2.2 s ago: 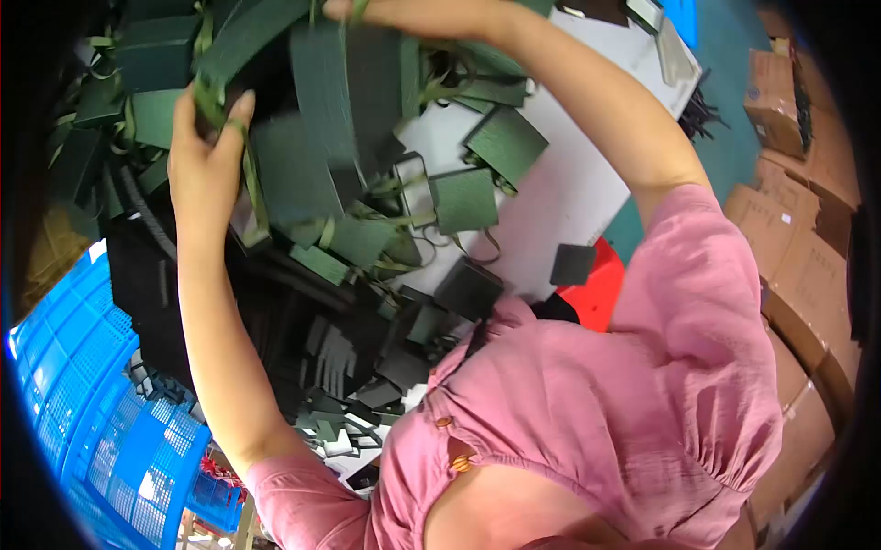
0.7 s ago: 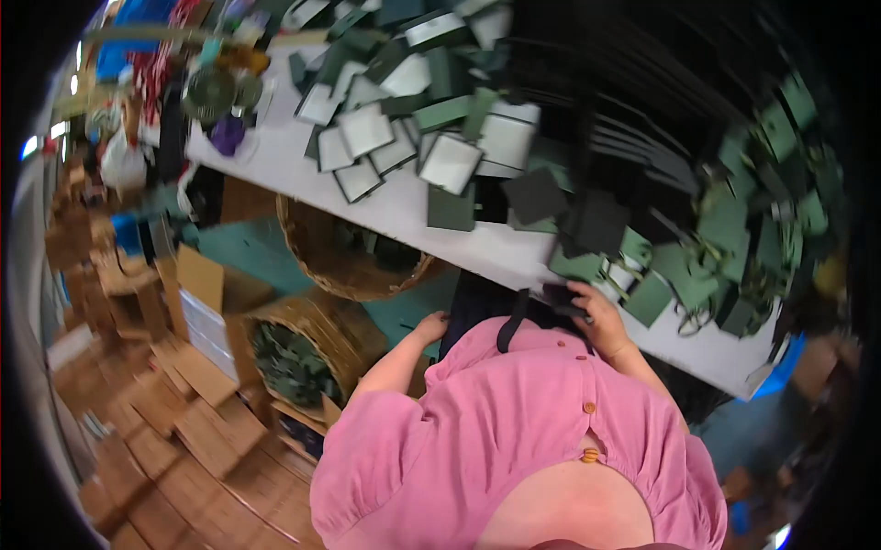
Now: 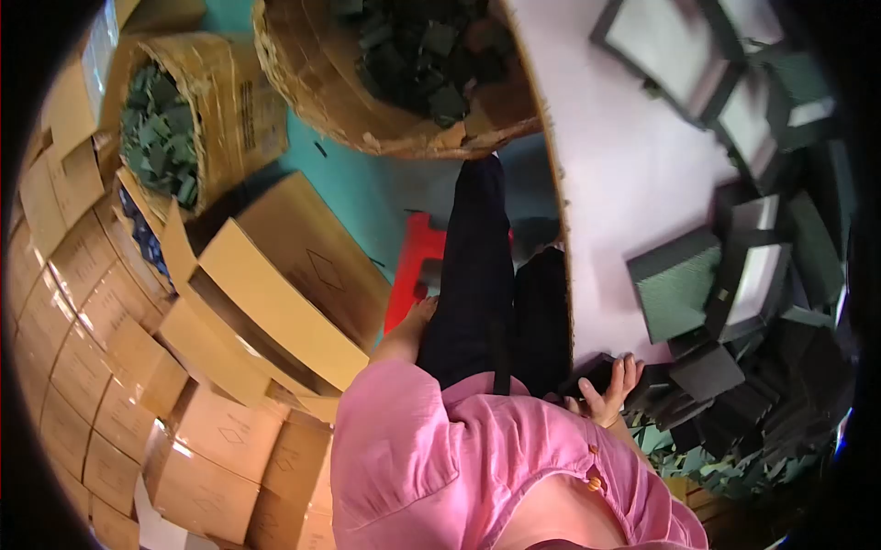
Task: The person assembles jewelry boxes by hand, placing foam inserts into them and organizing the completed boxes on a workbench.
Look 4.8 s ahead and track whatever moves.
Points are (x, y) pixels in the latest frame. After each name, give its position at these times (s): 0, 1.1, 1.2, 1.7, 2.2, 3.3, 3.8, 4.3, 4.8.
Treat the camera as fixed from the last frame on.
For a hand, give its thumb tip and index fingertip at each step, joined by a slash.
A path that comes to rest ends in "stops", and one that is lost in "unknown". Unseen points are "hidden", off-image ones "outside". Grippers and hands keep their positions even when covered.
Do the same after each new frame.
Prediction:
black foam insert: (595, 377) (606, 389) (607, 388) (601, 385) (602, 416) (616, 444) (619, 370) (621, 374) (614, 404)
green box tray with white lining: (677, 283) (677, 283) (677, 283) (677, 283) (677, 283) (605, 365) (614, 348) (614, 351) (607, 384)
green box sleeve with ribbon handles: (619, 431) (619, 431) (619, 431) (619, 431) (619, 431) (619, 431) (619, 431) (594, 426) (601, 425)
left hand: (442, 310)/(442, 302) (477, 207)/(473, 199) (485, 195)/(481, 187) (496, 161)/(498, 152) (476, 284)/(466, 272) (565, 396)/(660, 396) (580, 367)/(647, 378) (586, 378)/(620, 391) (579, 408)/(637, 421)
right hand: (565, 396)/(573, 383) (580, 390)/(579, 382) (584, 391)/(582, 385) (570, 395)/(593, 392) (572, 401)/(608, 408) (582, 436)/(625, 445) (582, 421)/(619, 428) (592, 431)/(629, 436) (603, 441)/(611, 450)

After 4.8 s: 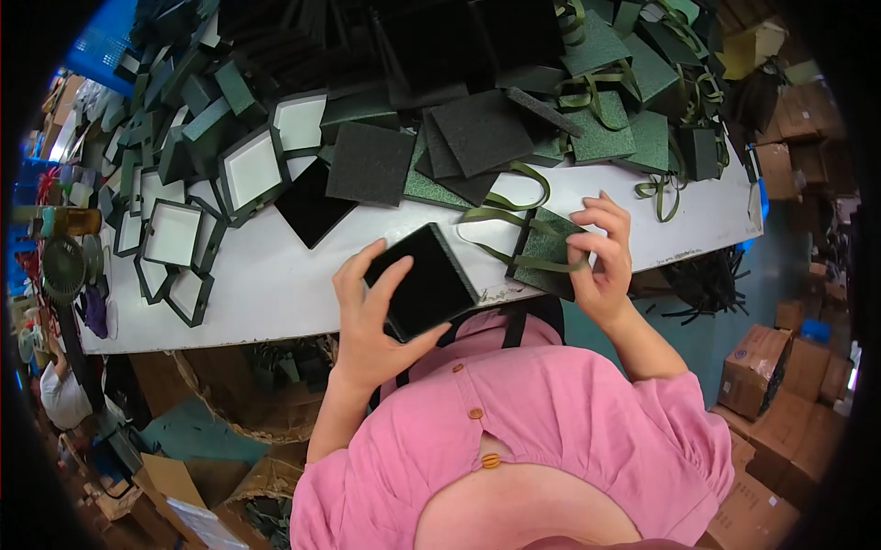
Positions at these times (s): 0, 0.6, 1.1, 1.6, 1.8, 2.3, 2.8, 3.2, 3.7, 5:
green box sleeve with ribbon handles: (549, 253) (522, 281) (387, 335) hidden hidden hidden hidden hidden hidden hidden
black foam insert: (369, 164) (369, 164) (369, 164) (348, 156) (329, 167) (397, 289) (388, 286) (329, 302) (307, 306) (353, 276)
green box tray with white lining: (253, 173) (253, 173) (253, 173) (253, 173) (249, 165) (397, 296) (389, 289) (330, 305) (308, 309) (352, 280)
green box sleeve with ribbon handles: (434, 180) (434, 180) (434, 180) (434, 180) (434, 180) (434, 180) (439, 209) (418, 230) (401, 218) (420, 224)
left hand: (437, 322)/(408, 257) (444, 322)/(431, 261) (424, 387)/(350, 322) (248, 330)/(200, 306) (290, 182)/(235, 169) (410, 336)/(386, 270) (398, 322)/(373, 261) (351, 334)/(317, 280) (334, 339)/(334, 296) (377, 220)/(369, 236)
right hand: (561, 251)/(562, 240) (553, 292)/(540, 279) (416, 344)/(389, 336) (377, 191)/(343, 152) (379, 175)/(361, 143) (422, 301)/(408, 251) (476, 281)/(485, 267) (466, 275)/(446, 269) (371, 261)/(353, 249) (439, 185)/(425, 160)

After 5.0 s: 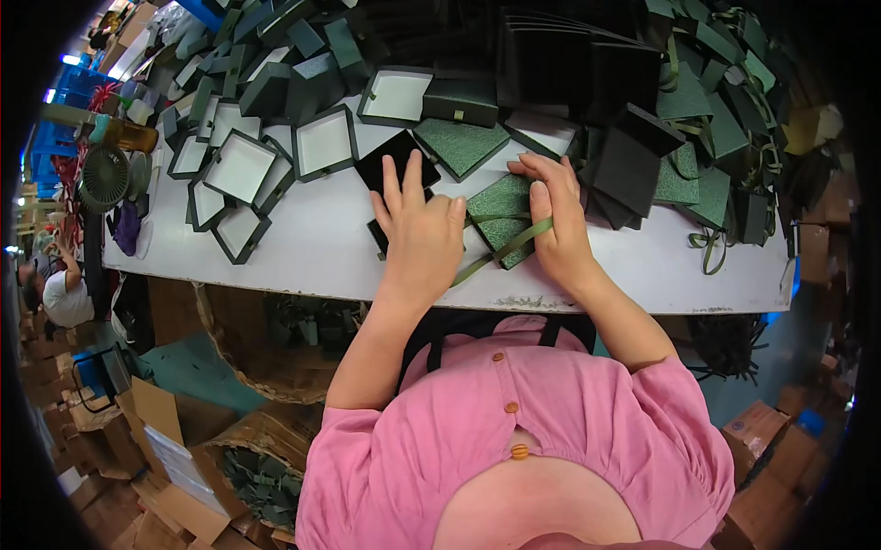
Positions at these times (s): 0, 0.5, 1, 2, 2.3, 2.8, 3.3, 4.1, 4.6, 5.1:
black foam insert: (399, 227) (399, 227) (399, 227) (399, 227) (399, 227) (421, 256) (425, 302) hidden hidden hidden
green box tray with white lining: (396, 231) (396, 231) (396, 231) (396, 231) (396, 231) (421, 259) (425, 304) hidden hidden hidden
green box sleeve with ribbon handles: (507, 219) (506, 210) (536, 216) (546, 246) (552, 279) (516, 249) (499, 275) hidden hidden hidden
black foam insert: (391, 162) (391, 162) (391, 162) (391, 162) (391, 162) (391, 162) (391, 162) (360, 224) (392, 283) (470, 266)
green box tray with white lining: (240, 231) (240, 231) (240, 231) (240, 231) (240, 231) (240, 231) (240, 231) (232, 231) (352, 297) (461, 269)
left hand: (464, 205)/(448, 218) (484, 187)/(483, 188) (475, 218)/(471, 215) (377, 370)/(376, 365) (420, 303)/(419, 277) (433, 296)/(407, 252) (467, 356)/(425, 277) (278, 236)/(243, 237) (376, 327)/(336, 270) (454, 303)/(451, 234)
right hand: (532, 188)/(523, 161) (527, 188)/(516, 164) (573, 170)/(552, 164) (581, 201)/(565, 194) (568, 209)/(545, 214) (531, 197)/(517, 197) (490, 219)/(477, 230) (396, 250)/(367, 204) (439, 310)/(399, 277) (478, 306)/(468, 252)

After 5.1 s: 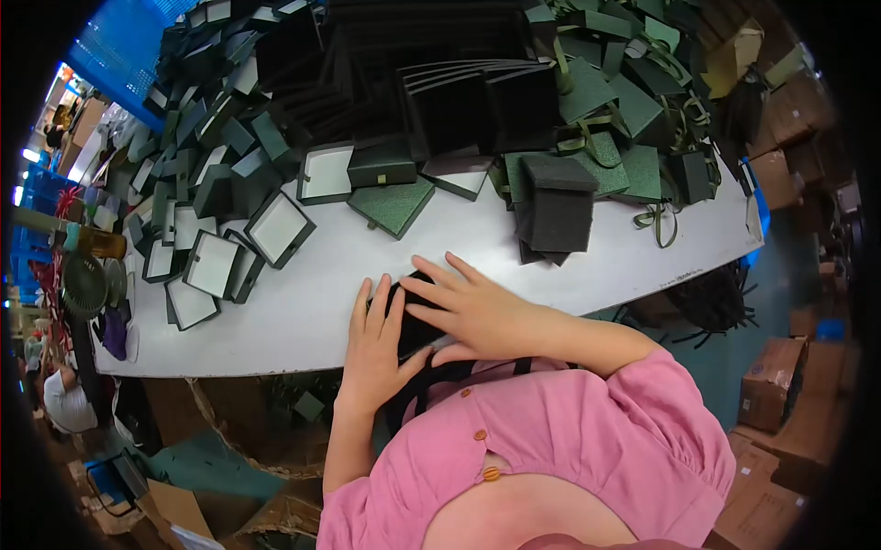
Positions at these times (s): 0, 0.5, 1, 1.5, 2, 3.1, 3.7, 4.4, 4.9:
black foam insert: (420, 313) (415, 301) (419, 304) (305, 328) (281, 346) hidden hidden hidden hidden
green box tray with white lining: (417, 318) (418, 304) (420, 307) (303, 333) (276, 355) hidden hidden hidden hidden
green box sleeve with ribbon handles: hidden hidden (560, 25) (421, 292) (418, 299) (396, 360) hidden hidden hidden
black foam insert: (557, 176) (557, 176) (557, 176) (557, 176) (557, 176) (557, 176) (553, 171) (431, 266) (421, 293)
green box tray with white lining: (278, 228) (278, 228) (278, 228) (278, 228) (278, 228) (278, 228) (278, 228) (393, 312) (421, 296)
black foam insert: hidden hidden hidden hidden hidden hidden hidden (503, 179) (547, 159)
left hand: (422, 349)/(400, 289) (431, 345)/(440, 315) (428, 342)/(421, 300) (336, 348)/(288, 340) (315, 362)/(277, 366) (438, 389)/(359, 337) (261, 354)/(229, 336) (405, 345)/(358, 291) (427, 335)/(403, 275)
right hand: (442, 347)/(419, 301) (605, 87)/(606, 55) (581, 14)/outside (436, 336)/(409, 313) (368, 297)/(350, 280) (420, 379)/(385, 349) (575, 194)/(573, 164) (468, 270)/(468, 242) (568, 112)/(578, 94)

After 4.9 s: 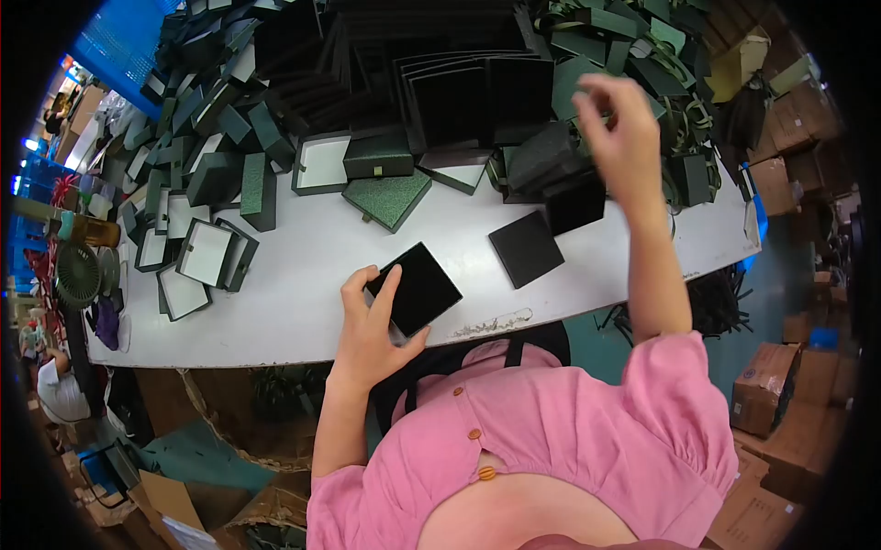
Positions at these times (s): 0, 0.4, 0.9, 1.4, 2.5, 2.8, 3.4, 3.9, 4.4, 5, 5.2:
black foam insert: (414, 287) (402, 290) (298, 320) (294, 325) (337, 327) (366, 360) hidden hidden hidden hidden hidden
green box tray with white lining: (414, 290) (402, 293) (300, 322) (296, 327) (337, 330) (364, 364) hidden hidden hidden hidden hidden
green box sleeve with ribbon handles: hidden (591, 58) (413, 297) (395, 309) (430, 300) (437, 329) hidden hidden hidden hidden hidden
black foam insert: (546, 155) (544, 211) (544, 211) (544, 211) (544, 211) (544, 211) (535, 208) (492, 193) (431, 263) (432, 284) (430, 284)
green box tray with white lining: (387, 198) (387, 198) (387, 198) (387, 198) (387, 198) (387, 198) (387, 198) (378, 198) (394, 297) (432, 287) (431, 287)
left hand: (420, 330)/(396, 269) (410, 325)/(403, 272) (321, 346)/(283, 300) (316, 350)/(270, 308) (366, 366)/(310, 313) (398, 403)/(340, 325) (241, 392)/(195, 375) (375, 223)/(364, 185) (397, 327)/(361, 259) (436, 324)/(433, 275) (435, 326)/(454, 289)
right hand: (570, 108)/(581, 90) (586, 49)/(609, 13) (475, 285)/(454, 289) (361, 290)/(363, 275) (465, 342)/(451, 325) (470, 373)/(443, 355) (539, 245)/(540, 201) (524, 208)/(518, 185) (443, 237)/(442, 227) (537, 192)/(543, 153) (564, 182)/(574, 128)

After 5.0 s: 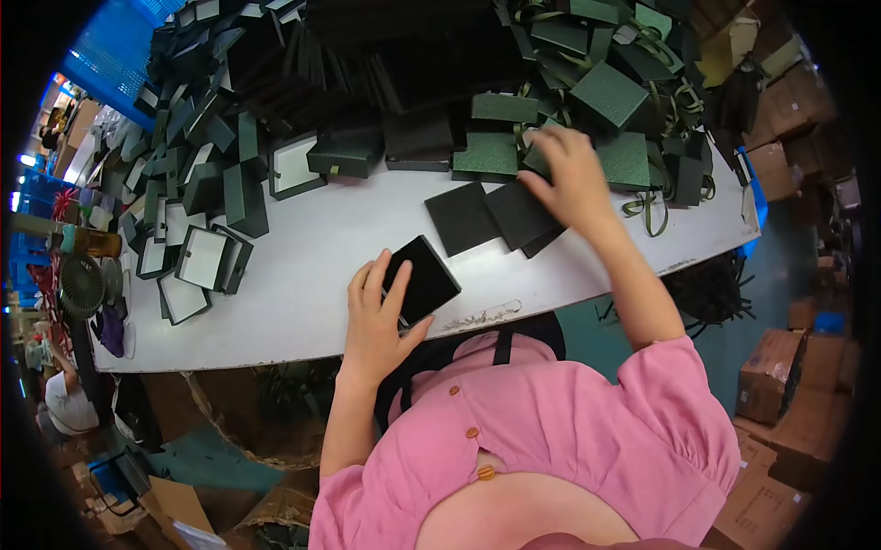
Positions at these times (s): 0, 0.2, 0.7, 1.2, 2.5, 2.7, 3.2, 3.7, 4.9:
black foam insert: (417, 279) (417, 279) (337, 282) (254, 333) hidden hidden hidden hidden hidden
green box tray with white lining: (418, 282) (418, 282) (345, 290) (266, 331) hidden hidden hidden hidden hidden
green box sleeve with ribbon handles: (546, 151) (553, 149) (406, 256) (392, 297) (313, 378) (217, 418) hidden hidden hidden
black foam insert: (461, 217) (461, 217) (461, 217) (461, 217) (461, 217) (461, 226) (450, 188) (409, 262) (345, 298)
green box tray with white lining: (202, 257) (202, 257) (202, 257) (202, 257) (202, 257) (202, 257) (207, 249) (351, 308) (335, 302)
left hand: (424, 318)/(418, 270) (423, 320)/(440, 283) (366, 335)/(369, 297) (295, 345)/(248, 317) (391, 373)/(307, 312) (291, 403)/(230, 367) (240, 266)/(218, 248) (390, 327)/(328, 266) (335, 319)/(310, 300)
right hand: (520, 183)/(524, 144) (549, 172)/(556, 117) (448, 317)/(398, 251) (378, 264)/(367, 241) (378, 351)/(354, 324) (433, 304)/(382, 273) (447, 228)/(424, 209) (407, 256)/(412, 256) (479, 290)/(463, 287)

